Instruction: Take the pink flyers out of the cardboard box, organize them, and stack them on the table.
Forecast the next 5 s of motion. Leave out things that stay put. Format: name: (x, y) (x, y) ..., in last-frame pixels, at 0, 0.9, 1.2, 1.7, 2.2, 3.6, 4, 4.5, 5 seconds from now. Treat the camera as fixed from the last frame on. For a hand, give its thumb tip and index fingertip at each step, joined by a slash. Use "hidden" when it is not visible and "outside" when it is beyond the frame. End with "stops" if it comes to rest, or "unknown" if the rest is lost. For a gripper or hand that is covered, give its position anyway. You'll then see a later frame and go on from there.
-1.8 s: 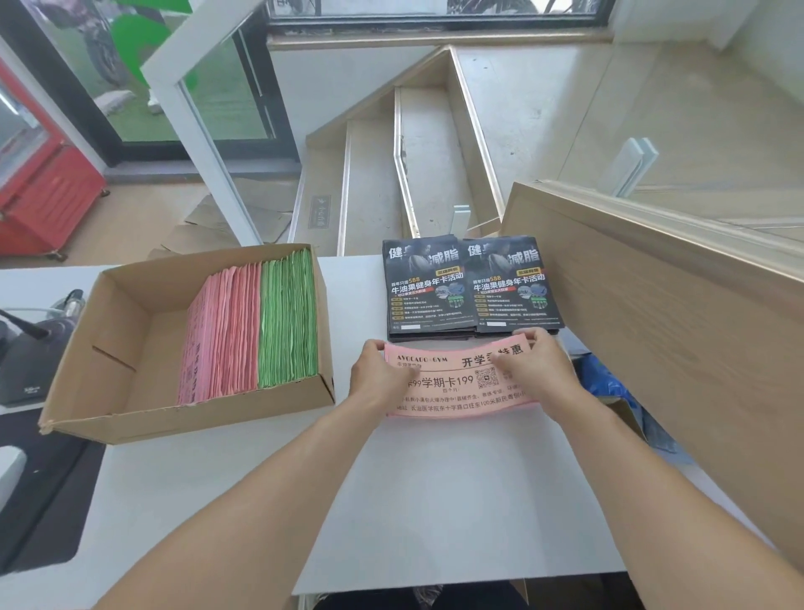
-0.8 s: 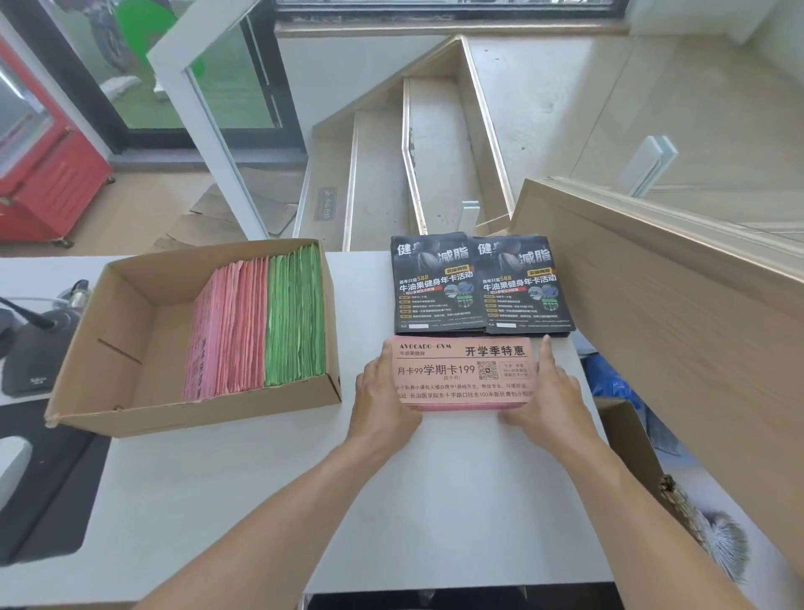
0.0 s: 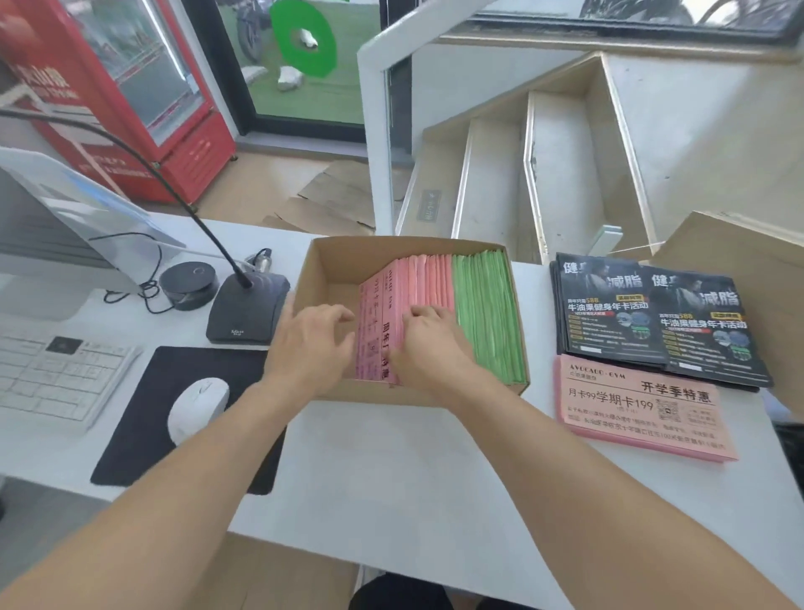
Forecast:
pink anniversary flyer stack: (381, 321) (339, 296) (375, 270) (593, 349) (674, 491) (697, 506) (673, 502) (655, 504) (651, 497)
left hand: (350, 331)/(351, 322) (311, 316)/(321, 277) (335, 293)/(333, 277) (504, 390)/(490, 349) (616, 488)/(632, 395) (657, 473)/(621, 459) (596, 480)/(592, 460) (613, 499)/(542, 417) (583, 519)/(569, 462)
right hand: (387, 343)/(407, 316) (358, 353)/(363, 338) (412, 315)/(402, 290) (605, 363)/(611, 321) (758, 514)/(703, 466) (756, 509)/(744, 494) (727, 512)/(726, 485) (706, 500)/(730, 466) (709, 540)/(743, 467)

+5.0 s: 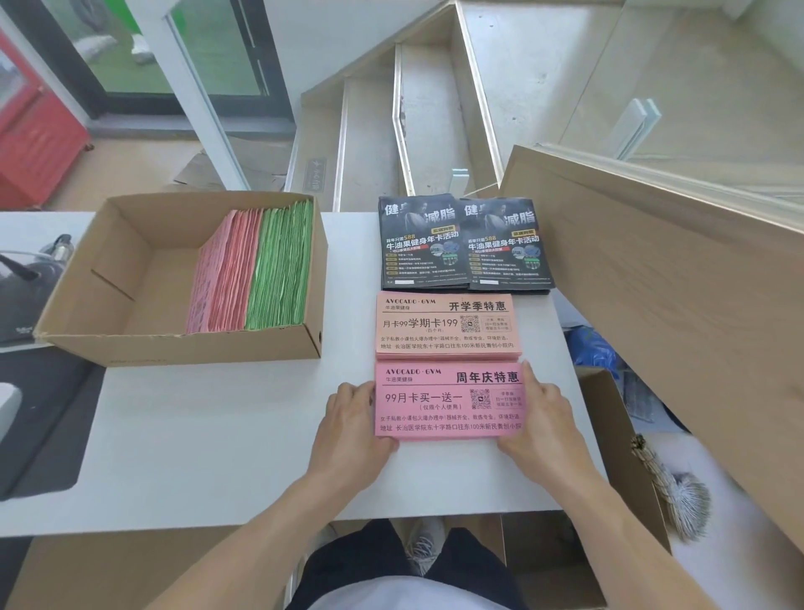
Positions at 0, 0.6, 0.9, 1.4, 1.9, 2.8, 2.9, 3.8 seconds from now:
pink anniversary flyer stack: hidden hidden hidden (196, 278) (164, 250) (321, 293) (374, 319) (456, 370)
left hand: (394, 434)/(383, 387) (317, 386)/(312, 351) (178, 297)/(176, 266) (143, 280)/(139, 264) (127, 276)/(131, 253) (269, 310)/(256, 291) (320, 337)/(307, 322) (415, 383)/(400, 342)
right hand: (498, 425)/(524, 358) (444, 337)/(457, 290) (243, 305)/(252, 269) (193, 294)/(232, 246) (180, 300)/(202, 285) (380, 282)/(346, 271) (430, 319)/(400, 296) (499, 388)/(504, 347)

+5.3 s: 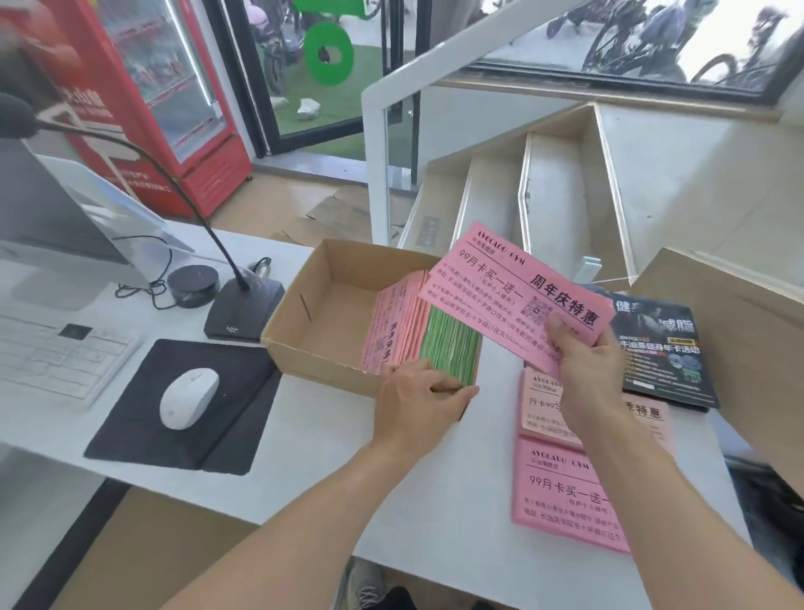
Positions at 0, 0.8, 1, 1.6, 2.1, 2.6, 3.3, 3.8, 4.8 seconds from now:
pink anniversary flyer stack: (515, 297) (444, 305) (405, 313) (488, 286) (466, 274) (461, 279) (461, 271) (468, 298) (500, 289)
open cardboard box: (374, 321) (365, 375) (326, 376) (331, 368) stops
left hand: (476, 387)/(459, 393) (279, 350)/(290, 315) (258, 341)/(270, 311) (428, 257)/(425, 249) (425, 271)/(430, 268) (413, 280)/(423, 265) (409, 261)/(415, 256) (427, 278)/(425, 270) (392, 235)/(393, 228)
right hand: (547, 320)/(555, 308) (462, 330)/(468, 321) (431, 334)/(437, 323) (515, 290)/(515, 276) (492, 279)/(493, 265) (488, 295)/(495, 274) (496, 281)/(499, 258) (503, 290)/(497, 281) (427, 255)/(424, 251)

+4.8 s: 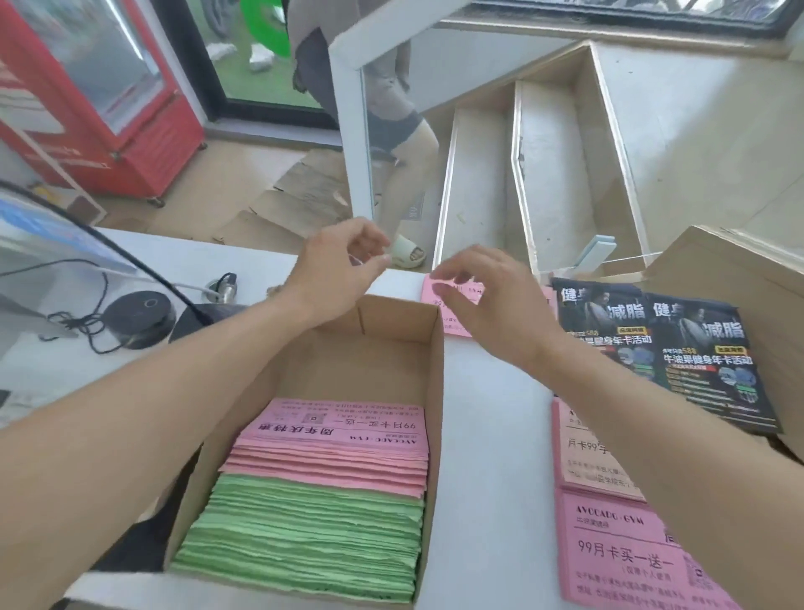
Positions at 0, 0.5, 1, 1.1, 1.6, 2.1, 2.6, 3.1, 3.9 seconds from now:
pink anniversary flyer stack: hidden (308, 445) (313, 447) (313, 440) (378, 334) (495, 362) (628, 426) (742, 464) (705, 445)
left hand: (390, 257)/(390, 248) (297, 427)/(310, 412) (303, 450)/(308, 420) (303, 439)/(310, 420) (370, 319)/(348, 301) (483, 327)/(510, 322) (550, 411)/(557, 379) (622, 436)/(636, 429) (597, 418)/(591, 405)
right hand: (440, 286)/(434, 280) (331, 466)/(324, 438) (359, 435)/(339, 418) (367, 420)/(349, 409) (446, 333)/(426, 311) (534, 368)/(554, 297) (659, 411)/(659, 395) (757, 469)/(766, 453) (752, 444)/(745, 425)

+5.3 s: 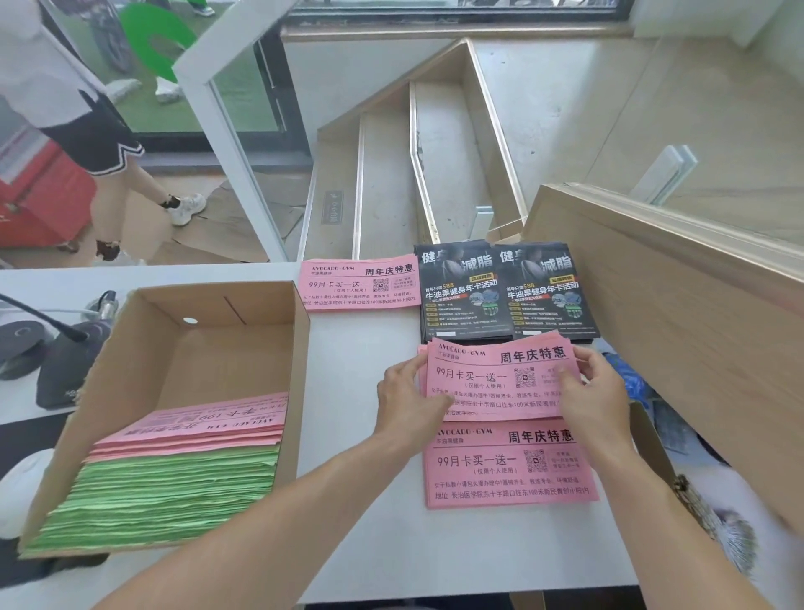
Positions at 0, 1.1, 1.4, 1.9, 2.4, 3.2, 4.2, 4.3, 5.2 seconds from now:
pink anniversary flyer stack: (500, 377) (500, 466) (497, 462) (553, 451) stops
pink semester-card flyer stack: hidden (493, 380) (493, 380) (493, 380) (519, 390) (545, 377) (552, 374) stops
pink season-card flyer stack: hidden hidden hidden hidden hidden hidden (176, 428) (179, 424) (124, 374)
left hand: (448, 394)/(428, 350) (433, 470)/(410, 430) (466, 487)/(461, 434) (446, 405)/(410, 378) (471, 411)/(449, 381) (495, 388)/(468, 362) (161, 438)/(171, 412) (164, 434)/(173, 407) (106, 397)/(76, 358)
right hand: (560, 358)/(557, 351) (546, 458)/(576, 423) (524, 512)/(564, 414) (535, 423)/(587, 390) (569, 411)/(594, 382) (590, 394)/(610, 375) (205, 436)/(205, 425) (213, 425)/(207, 421) (205, 355)/(186, 350)

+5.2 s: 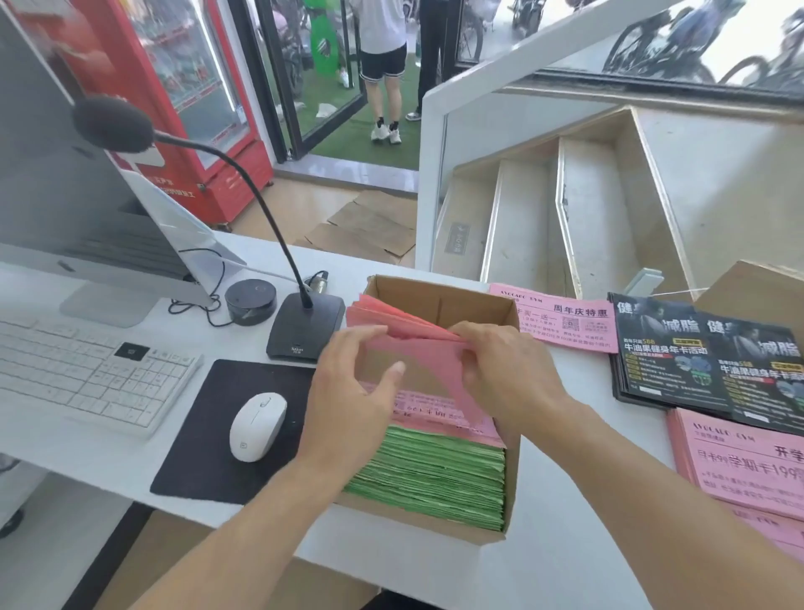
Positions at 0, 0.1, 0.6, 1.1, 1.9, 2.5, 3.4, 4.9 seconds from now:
pink season-card flyer stack: (421, 346) (429, 335) (573, 406) (680, 435) (645, 432) (624, 441) (601, 418) (601, 418)
thin pink flyer bundle: (440, 415) (440, 415) (440, 415) (440, 415) (440, 415) (440, 415) (440, 415) (400, 404)
left hand: (403, 361)/(388, 321) (434, 339)/(409, 309) (596, 347)/(607, 397) (687, 461)/(674, 445) (559, 419)/(574, 398) (558, 474)/(582, 389) (531, 383)/(532, 335) (394, 442)/(398, 436)
right hand: (466, 348)/(442, 339) (483, 349)/(452, 325) (622, 417)/(610, 392) (712, 418)/(715, 406) (670, 438)/(671, 418) (642, 437)/(646, 389) (606, 403)/(596, 379) (427, 415)/(429, 411)

